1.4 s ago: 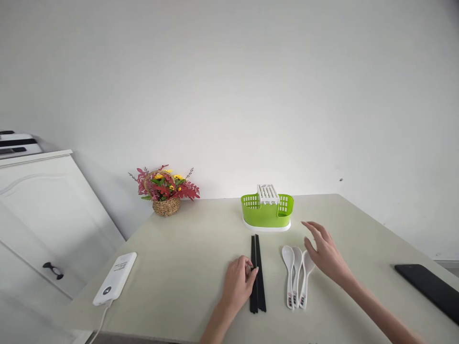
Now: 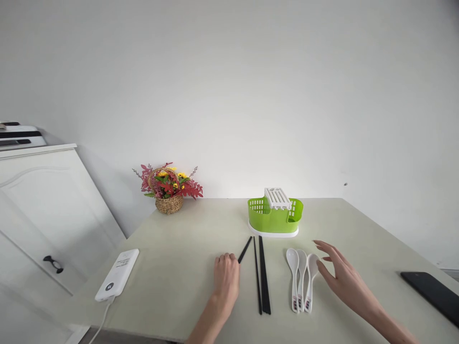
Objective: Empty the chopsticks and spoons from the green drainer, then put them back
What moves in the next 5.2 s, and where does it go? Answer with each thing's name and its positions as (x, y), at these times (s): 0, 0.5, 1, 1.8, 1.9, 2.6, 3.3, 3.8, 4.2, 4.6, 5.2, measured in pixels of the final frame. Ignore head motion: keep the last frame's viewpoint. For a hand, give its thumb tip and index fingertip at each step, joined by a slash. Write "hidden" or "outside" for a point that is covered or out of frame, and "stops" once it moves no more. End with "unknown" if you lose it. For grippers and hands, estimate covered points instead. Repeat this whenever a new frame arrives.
pair of black chopsticks: (239, 261) (239, 248) (247, 248) (252, 245) (254, 219) (260, 198) stops
pair of black chopsticks: (264, 274) (264, 274) (264, 274) (264, 274) (264, 274) (264, 274) (264, 274) (264, 276) (264, 275) (270, 276) (240, 224)
left hand: (235, 266)/(238, 268) (240, 251)/(238, 260) (246, 255)/(248, 258) (249, 261)/(251, 264) (246, 251)/(248, 249) (237, 239)/(239, 247) (237, 240)/(239, 247) (237, 240)/(239, 248) (237, 240)/(239, 247) (237, 241)/(239, 248) (236, 240)/(245, 244)
right hand: (317, 260)/(313, 244) (288, 253)/(282, 244) (243, 229)/(245, 233) (250, 226)/(253, 238) (258, 203)/(262, 212) (256, 182)/(261, 187) (263, 245)/(264, 252) (263, 258)/(265, 263) (264, 258)/(266, 261) (259, 259)/(263, 252) (238, 221)/(243, 230)

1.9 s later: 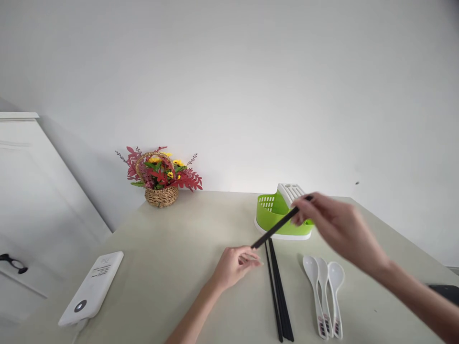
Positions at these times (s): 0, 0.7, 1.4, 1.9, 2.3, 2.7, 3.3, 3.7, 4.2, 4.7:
pair of black chopsticks: (281, 224) (272, 194) (275, 192) stops
pair of black chopsticks: (280, 290) (280, 290) (280, 290) (279, 287) (278, 286) (283, 285) (255, 227) (251, 236) (255, 239) (264, 220)
left hand: (261, 261)/(260, 256) (247, 243)/(247, 252) (247, 244)/(248, 252) (247, 245)/(248, 253) (248, 245)/(249, 253) (248, 246)/(249, 253) (250, 247)/(258, 251) (255, 252)/(260, 259) (256, 256)/(260, 256) (254, 258)/(256, 262)
right hand: (296, 205)/(296, 217) (271, 175)/(275, 182) (282, 254)/(283, 262) (278, 266)/(279, 272) (278, 266)/(279, 269) (270, 265)/(273, 256) (254, 225)/(260, 235) (252, 237)/(259, 247) (258, 232)/(260, 237) (278, 183)/(277, 190)

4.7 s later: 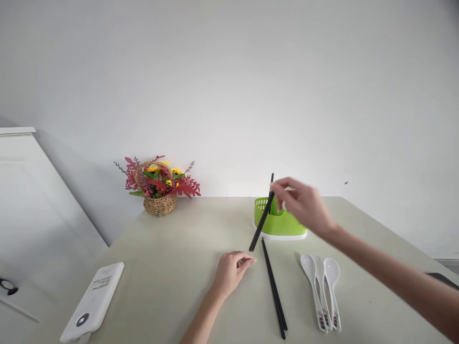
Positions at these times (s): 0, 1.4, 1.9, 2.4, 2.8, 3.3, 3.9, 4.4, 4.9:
pair of black chopsticks: (263, 221) (268, 193) stops
pair of black chopsticks: (274, 288) (274, 288) (272, 292) (269, 297) (278, 296) (298, 286) (334, 284) (349, 287) (350, 289)
left hand: (255, 259)/(257, 263) (255, 260)/(256, 266) (250, 256)/(250, 263) (253, 261)/(252, 263) (269, 252)/(268, 255) (291, 243)/(285, 243) (346, 247)/(332, 249) (362, 252)/(345, 254) (366, 254)/(348, 257)

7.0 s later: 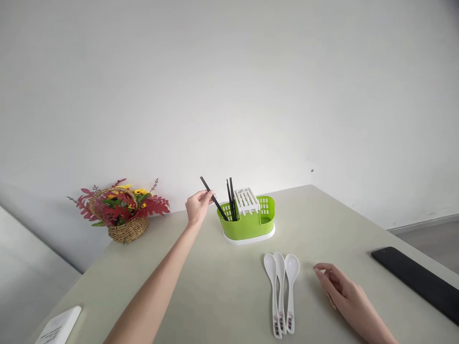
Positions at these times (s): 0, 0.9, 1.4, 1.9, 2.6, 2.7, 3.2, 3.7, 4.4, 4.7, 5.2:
pair of black chopsticks: (214, 200) (226, 203) stops
white spoon: (273, 289) (273, 289) (273, 289) (273, 289) (259, 288) (247, 286) (199, 239) (226, 211) (235, 218) stops
left hand: (214, 190)/(213, 193) (203, 209)/(211, 210) (228, 251)/(229, 263) (269, 273)/(261, 257) (261, 269)/(266, 258) (251, 267)/(257, 256) (198, 226)/(199, 222) (220, 208)/(228, 198) (230, 223)/(236, 211) (266, 260)/(270, 254) (280, 270)/(282, 259)
right hand: (317, 274)/(314, 268) (318, 274)/(317, 275) (320, 272)/(317, 275) (319, 273)/(316, 276) (319, 275)/(316, 277) (319, 276)/(316, 277) (318, 277)/(316, 278) (320, 276)/(317, 277) stops

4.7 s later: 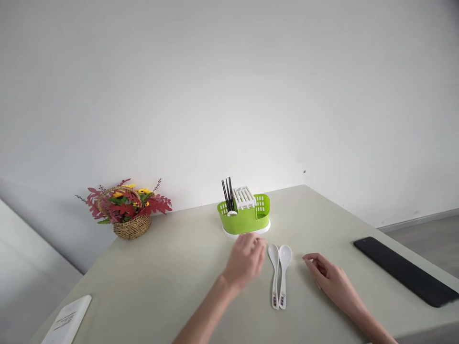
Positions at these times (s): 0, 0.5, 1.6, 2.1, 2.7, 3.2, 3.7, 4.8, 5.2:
white spoon: (275, 272) (271, 276) (212, 199) (221, 210) stops
white spoon: (284, 273) (284, 273) (284, 273) (284, 273) (284, 273) (284, 273) (283, 272) (211, 182) (212, 200)
left hand: (261, 247)/(264, 242) (274, 258)/(276, 249) (214, 197)/(209, 191) (222, 211)/(223, 204) (219, 215)/(223, 207) (255, 242)/(257, 233) (297, 265)/(284, 243) (210, 179)/(202, 173) (214, 199)/(209, 194)

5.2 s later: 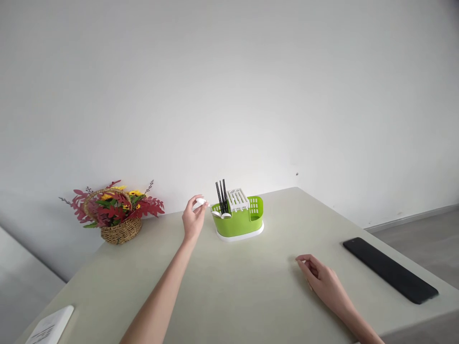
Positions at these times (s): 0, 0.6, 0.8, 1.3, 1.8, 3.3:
green cutlery drainer: (238, 216) (238, 216) (238, 216) (238, 216) (242, 218) (271, 206)
left hand: (207, 202)/(202, 197) (208, 207)/(210, 204) (199, 210)/(203, 208) (196, 245)/(201, 248) (198, 253)/(203, 256) (203, 290)/(197, 273)
right hand: (299, 262)/(296, 263) (299, 262)/(296, 263) (299, 263)/(297, 265) (261, 241)/(260, 225) (255, 230)/(258, 218) (277, 259)/(277, 241)

